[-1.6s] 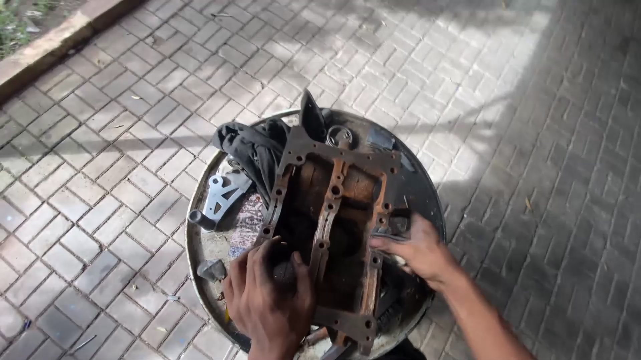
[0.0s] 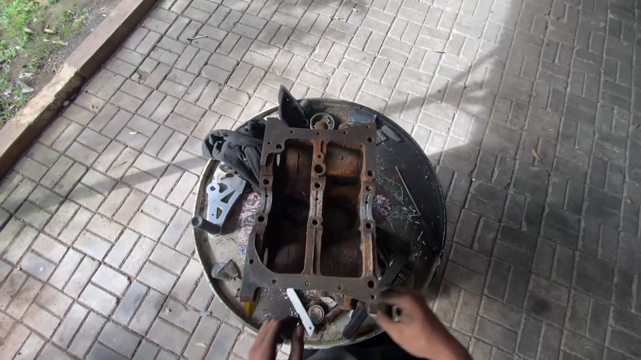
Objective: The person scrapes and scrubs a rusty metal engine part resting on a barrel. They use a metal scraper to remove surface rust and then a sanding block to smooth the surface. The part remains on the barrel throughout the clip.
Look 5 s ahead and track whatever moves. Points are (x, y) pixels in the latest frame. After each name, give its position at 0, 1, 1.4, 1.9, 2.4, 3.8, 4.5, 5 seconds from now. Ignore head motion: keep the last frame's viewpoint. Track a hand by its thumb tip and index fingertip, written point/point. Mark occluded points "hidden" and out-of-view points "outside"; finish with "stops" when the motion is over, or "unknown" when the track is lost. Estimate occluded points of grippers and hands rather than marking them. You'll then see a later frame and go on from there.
thin metal scraper: (387, 309) (425, 252) (406, 193) (400, 195) (394, 202) (401, 201) (405, 187) (404, 187)
right hand: (373, 316)/(362, 309) (425, 263)/(414, 258) (398, 206)/(391, 206) (389, 205)/(383, 208) (379, 213)/(375, 210) (387, 201)/(390, 205) (391, 196)/(390, 205) (391, 194)/(392, 203)

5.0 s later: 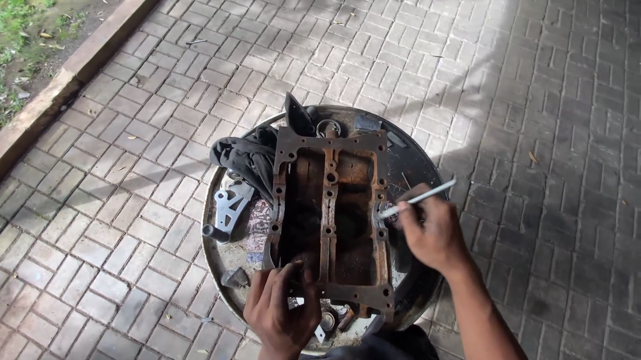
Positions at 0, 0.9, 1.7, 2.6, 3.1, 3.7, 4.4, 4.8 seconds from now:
thin metal scraper: (417, 199) (393, 247) stops
small folded gray sandpaper: hidden hidden (421, 231) (386, 221) (381, 215) (362, 210) (356, 219) (322, 215)
left hand: (306, 267)/(300, 263) (275, 358)/(282, 340) (268, 316)/(274, 303) (282, 291)/(283, 277) (286, 279)/(283, 269) (281, 277)/(277, 269) stops
right hand: (403, 205)/(403, 214) (340, 312)/(346, 289) (431, 241)/(428, 234) (400, 237)/(375, 223) (400, 223)/(372, 213) (382, 216)/(366, 203) (351, 227)/(349, 222) (343, 220)/(327, 207)

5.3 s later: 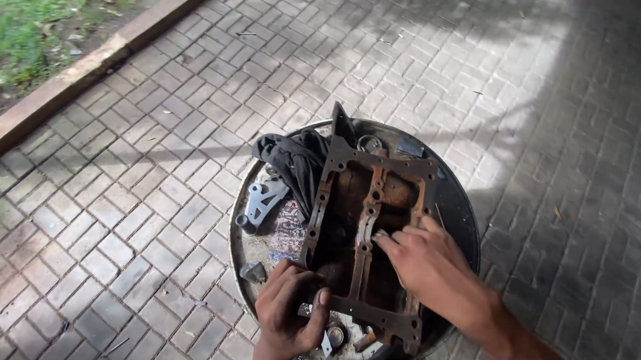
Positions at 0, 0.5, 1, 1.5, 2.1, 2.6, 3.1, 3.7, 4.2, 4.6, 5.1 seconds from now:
rusty engine casing: (367, 236) (368, 239) (367, 238) (368, 236) (353, 233) (356, 230) (363, 234) (361, 238) (362, 238) (365, 235) (367, 241)
dark wire brush: hidden hidden (405, 338) (514, 316) (368, 227) (415, 240) (378, 233) (420, 237) (413, 223) (364, 228) (393, 233)
small folded gray sandpaper: (379, 236) (374, 238) (299, 261) (301, 247) (296, 242) (301, 236) (304, 239) (306, 235) (305, 236) (301, 246) (306, 234)
left hand: (325, 289)/(321, 283) (344, 293)/(341, 276) (311, 268)/(315, 255) (306, 257)/(304, 248) (295, 260)/(293, 246) (303, 255)/(301, 243) (302, 259)/(302, 246) (305, 258)/(305, 247) (307, 259)/(304, 247) (306, 257)/(302, 245) (307, 254)/(307, 246)
right hand: (384, 238)/(377, 241) (393, 261)/(373, 243) outside/(383, 348) outside/(526, 335) (396, 249)/(383, 219) (446, 260)/(430, 231) (413, 253)/(402, 222) (442, 256)/(436, 229) (444, 242)/(440, 220) (388, 250)/(381, 222) (413, 240)/(403, 227)

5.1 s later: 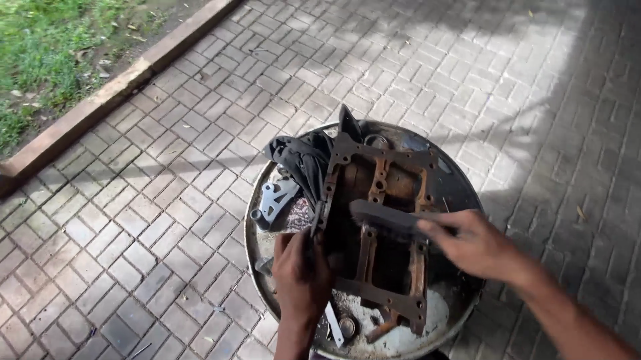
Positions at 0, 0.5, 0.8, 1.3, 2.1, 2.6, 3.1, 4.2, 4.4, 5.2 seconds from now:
dark wire brush: (399, 220) (387, 220) (387, 222) (363, 214) (408, 220) (385, 214) (470, 233) hidden hidden hidden
small folded gray sandpaper: (317, 220) (295, 227) (290, 233) (297, 227) (305, 224) (307, 224) (317, 213) (374, 217) (373, 221) (360, 213)
left hand: (317, 237)/(318, 231) (301, 244)/(303, 241) (298, 246)/(298, 242) (302, 247)/(301, 241) (307, 241)/(309, 237) (309, 242)/(310, 234) (318, 235)/(313, 215) (363, 217)/(367, 219) (364, 215)/(364, 222) (344, 215)/(329, 201)
right hand: (417, 224)/(408, 215) (407, 222)/(396, 215) (407, 224)/(395, 216) (391, 222)/(382, 214) (427, 236)/(418, 209) (409, 230)/(404, 203) (489, 251)/(487, 231) (381, 230)/(375, 217) (383, 228)/(381, 229) (384, 228)/(361, 208)

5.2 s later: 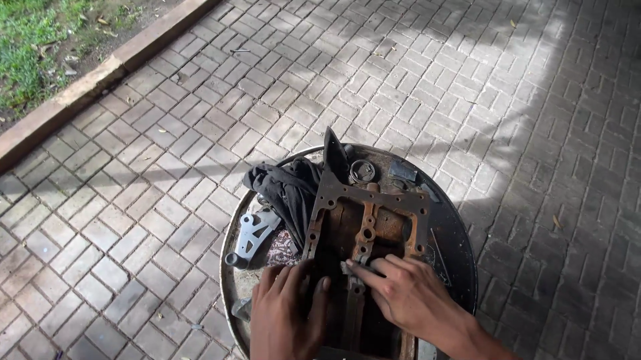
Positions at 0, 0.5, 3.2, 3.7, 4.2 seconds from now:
small folded gray sandpaper: (349, 267) (360, 270) outside outside hidden
yellow utility knife: hidden hidden (265, 343) outside hidden
left hand: (331, 282)/(315, 261) (321, 282)/(302, 264) unknown
right hand: (374, 286)/(350, 261) (393, 289)/(357, 268) outside outside (414, 323)/(415, 334)

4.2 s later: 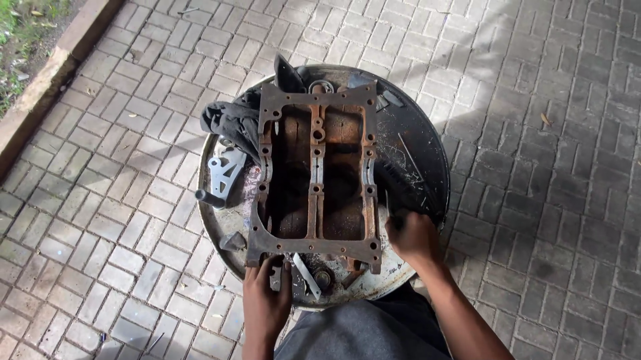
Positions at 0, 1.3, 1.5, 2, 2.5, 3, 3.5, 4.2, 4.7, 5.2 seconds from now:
gray-green sandpaper piece: (393, 98) (395, 91) (359, 134) (308, 182) (324, 182) (331, 179) (316, 174) (315, 177) (318, 178) (321, 177)
left hand: (288, 267)/(285, 260) (243, 207)/(238, 208) (246, 211)/(243, 210) (245, 211)/(237, 211) (250, 211)/(241, 211) (249, 204)/(242, 205) (301, 185)/(300, 164) (301, 189)/(305, 181) (307, 176)/(313, 175) (301, 169)/(310, 175)
right hand: (389, 219)/(392, 230) (391, 100)/(395, 84) (363, 143)/(352, 130) (322, 191)/(302, 180) (344, 201)/(317, 182) (339, 202)/(319, 172) (326, 184)/(313, 170) (332, 184)/(321, 173) (341, 183)/(326, 183) (338, 179)/(322, 181)

